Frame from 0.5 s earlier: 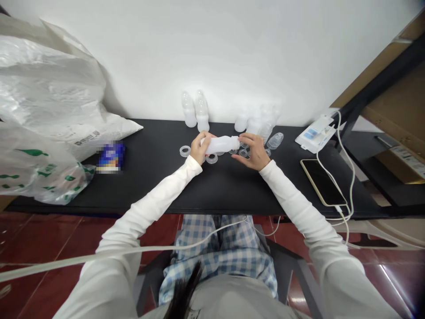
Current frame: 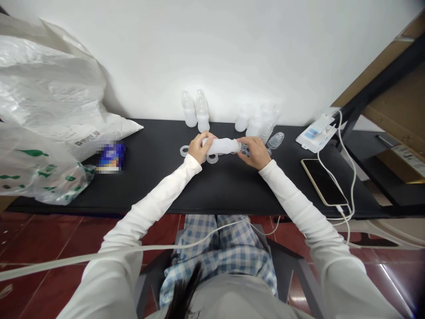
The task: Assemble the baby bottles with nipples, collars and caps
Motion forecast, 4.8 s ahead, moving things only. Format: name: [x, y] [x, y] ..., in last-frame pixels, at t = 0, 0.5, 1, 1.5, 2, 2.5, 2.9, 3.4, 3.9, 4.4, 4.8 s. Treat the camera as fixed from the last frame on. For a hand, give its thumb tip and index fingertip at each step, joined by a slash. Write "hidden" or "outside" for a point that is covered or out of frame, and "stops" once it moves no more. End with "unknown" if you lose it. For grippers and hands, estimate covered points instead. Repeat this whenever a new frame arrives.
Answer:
frosted baby bottle body: [220, 146] [210, 126] [226, 118] [232, 117] stops
white collar ring: [237, 146] [258, 131] [272, 128] [269, 136] [233, 149] [229, 150] [221, 150] [211, 137] [216, 138] hidden hidden
clear silicone nipple: [244, 148] [263, 138] [273, 136] [269, 142] [239, 150] [234, 152] [240, 153] [236, 160] [235, 162] [235, 162] [238, 159]
left hand: [213, 135]/[216, 141] [211, 128]/[209, 128] [229, 130]/[220, 117] [236, 125]/[228, 114] [239, 149]/[237, 139] [229, 138]/[229, 146] [221, 135]/[223, 145] [216, 138]/[213, 134] [221, 139]/[217, 138] [219, 148]/[219, 145] [213, 142]/[213, 135]
right hand: [238, 150]/[235, 140] [252, 138]/[262, 125] [265, 134]/[282, 118] [260, 135]/[271, 124] [233, 156]/[235, 142] [230, 154]/[230, 150] [240, 152]/[234, 153] [235, 162]/[234, 160] [236, 155]/[232, 153] [234, 159]/[233, 157] [236, 157]/[235, 158]

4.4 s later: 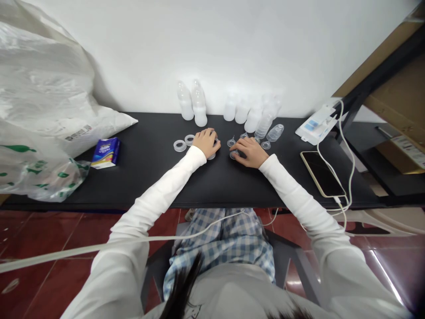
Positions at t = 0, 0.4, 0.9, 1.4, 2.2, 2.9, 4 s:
frosted baby bottle body: [200, 113] [200, 113] [201, 109] [204, 107] [227, 134] [214, 133] [203, 125]
white collar ring: [199, 97] [199, 97] [199, 96] [206, 97] [244, 132] [230, 132] [221, 122]
clear silicone nipple: hidden hidden hidden hidden hidden [237, 133] [229, 120]
clear dome cap: [197, 88] [197, 88] [197, 85] [207, 88] [253, 132] [239, 133] [264, 127]
left hand: [218, 142]/[217, 139] [211, 136]/[211, 128] [212, 112]/[196, 94] [211, 111]/[201, 96] [228, 143]/[226, 126] [208, 120]/[212, 127] [189, 105]/[203, 123]
right hand: [233, 153]/[231, 151] [234, 151]/[234, 151] [240, 144]/[234, 143] [243, 140]/[237, 138] [255, 117]/[253, 133] [230, 141]/[231, 132] [252, 129]/[259, 121]

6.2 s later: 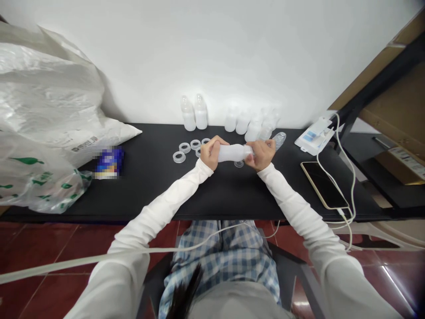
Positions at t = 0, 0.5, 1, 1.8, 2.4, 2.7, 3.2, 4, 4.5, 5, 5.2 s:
frosted baby bottle body: [229, 153] [223, 148] [219, 145] [217, 139] [232, 127] [235, 125] [239, 124] stops
white collar ring: [247, 153] [239, 147] [236, 143] [249, 139] [268, 134] [272, 136] [243, 141] [227, 154] [192, 165] hidden hidden
clear silicone nipple: hidden [248, 146] [244, 142] [256, 142] [274, 137] [276, 138] [250, 141] [233, 152] [258, 156] [264, 154] [264, 154]
left hand: [219, 141]/[228, 147] [214, 135]/[220, 145] [209, 135]/[214, 143] [204, 125]/[210, 137] [237, 134]/[227, 127] [239, 135]/[232, 125] [239, 137]/[239, 132] [231, 141]/[229, 153] [196, 169]/[188, 163] [211, 163]/[205, 148] [222, 160]/[219, 143]
right hand: [243, 154]/[243, 146] [239, 150]/[235, 148] [247, 146]/[241, 147] [247, 143]/[245, 135] [261, 134]/[275, 120] [264, 133]/[274, 126] [240, 145]/[245, 139] [232, 156]/[228, 156] [258, 161]/[256, 156] [253, 150]/[255, 145] [228, 126]/[225, 117]

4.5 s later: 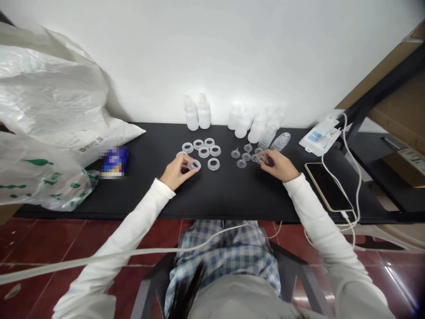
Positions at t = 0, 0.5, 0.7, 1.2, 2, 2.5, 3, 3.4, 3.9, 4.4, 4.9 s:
frosted baby bottle body: [205, 117] [205, 117] [205, 117] [203, 117] [219, 125] [234, 142] [218, 141] [219, 143] [219, 144] [215, 139] [216, 134]
white collar ring: [203, 105] [203, 105] [203, 105] [202, 106] [231, 117] [251, 143] [235, 143] [236, 144] [235, 145] [248, 144] [257, 133]
clear silicone nipple: hidden hidden hidden hidden hidden hidden [243, 146] [243, 146] [244, 147] [257, 145] [264, 139]
clear dome cap: [203, 99] [203, 99] [203, 99] [202, 99] [236, 113] [259, 142] [246, 147] [245, 145] [247, 147] [260, 145] [266, 141]
left hand: [199, 168]/[191, 163] [214, 162]/[208, 148] [225, 160]/[222, 143] [216, 161]/[218, 153] [219, 143]/[214, 121] [231, 135]/[225, 136] [215, 118]/[215, 136] [212, 127]/[213, 138] [208, 134]/[213, 138] [200, 127]/[207, 139] [204, 126]/[209, 132]
right hand: [261, 161]/[259, 157] [256, 151]/[258, 145] [231, 126]/[228, 117] [201, 110]/[200, 98] [227, 112]/[231, 109] [262, 126]/[256, 144] [237, 148]/[237, 142] [235, 154]/[236, 145] [238, 152]/[238, 140] [253, 144]/[251, 144] [254, 142]/[263, 126]

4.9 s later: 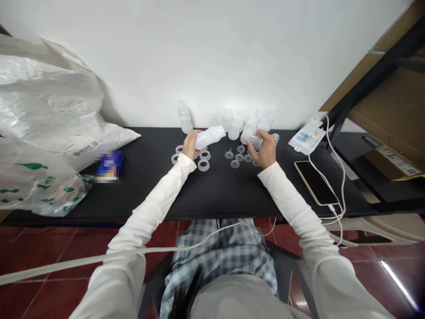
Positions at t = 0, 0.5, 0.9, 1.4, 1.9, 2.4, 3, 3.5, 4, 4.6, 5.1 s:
frosted baby bottle body: [210, 136] [215, 133] [224, 126] stops
white collar ring: [248, 135] [261, 130] [262, 131] [240, 146] [229, 149] [225, 149] [220, 150] [227, 148] [224, 149] [222, 149] [230, 147]
clear silicone nipple: [255, 140] [267, 136] [266, 136] [247, 150] [236, 151] hidden hidden [234, 149] hidden hidden hidden
clear dome cap: [257, 142] [269, 137] [268, 137] [249, 151] [238, 151] [232, 152] [227, 154] [236, 149] [230, 152] [230, 153] [237, 151]
left hand: [198, 128]/[203, 135] [220, 142]/[211, 133] [225, 137]/[218, 126] [233, 148]/[233, 150] [226, 148]/[223, 152] [222, 145]/[218, 151] [223, 143]/[215, 149] [225, 146]/[222, 148] [221, 144]/[217, 150] [226, 142]/[219, 150] [229, 152]/[228, 151]
right hand: [246, 143]/[254, 128] [259, 136]/[268, 126] [258, 137]/[266, 127] [239, 149]/[245, 141] [230, 152]/[233, 143] [226, 157]/[223, 147] [228, 158]/[224, 160] [227, 151]/[229, 141] [227, 156]/[222, 144] [232, 155]/[224, 154] [230, 154]/[231, 141]

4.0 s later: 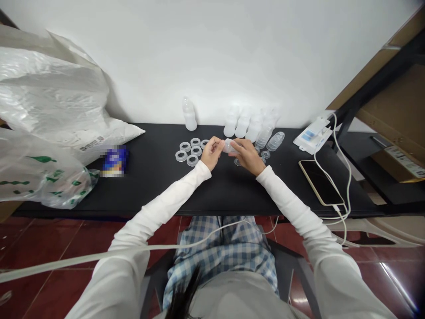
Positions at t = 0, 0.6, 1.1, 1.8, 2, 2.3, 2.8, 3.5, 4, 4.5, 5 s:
white collar ring: [228, 146] [227, 147] [235, 145] [227, 148] [226, 147] [226, 147] [231, 146] [221, 153] [220, 146] [223, 145] [226, 151]
clear silicone nipple: hidden hidden hidden hidden hidden hidden [238, 149] [231, 149] [226, 149] [224, 146] [230, 153]
clear dome cap: [234, 150] [234, 150] [242, 149] [234, 151] [233, 152] [234, 150] [240, 151] [229, 155] [292, 126] [279, 134] [282, 135]
left hand: [226, 141]/[221, 147] [230, 139]/[223, 148] [233, 149]/[232, 149] [225, 142]/[220, 151] [226, 138]/[219, 148] [227, 138]/[221, 148] [230, 147]/[225, 152] [221, 138]/[212, 151] [222, 141]/[217, 148] [220, 137]/[215, 148] [232, 153]/[220, 150]
right hand: [231, 154]/[226, 142] [236, 153]/[228, 152] [234, 152]/[235, 139] [232, 155]/[223, 147] [233, 154]/[222, 151] [234, 153]/[225, 152] [229, 154]/[232, 141] [229, 163]/[227, 166] [282, 126]/[295, 113] [268, 133]/[271, 125] [231, 156]/[229, 151]

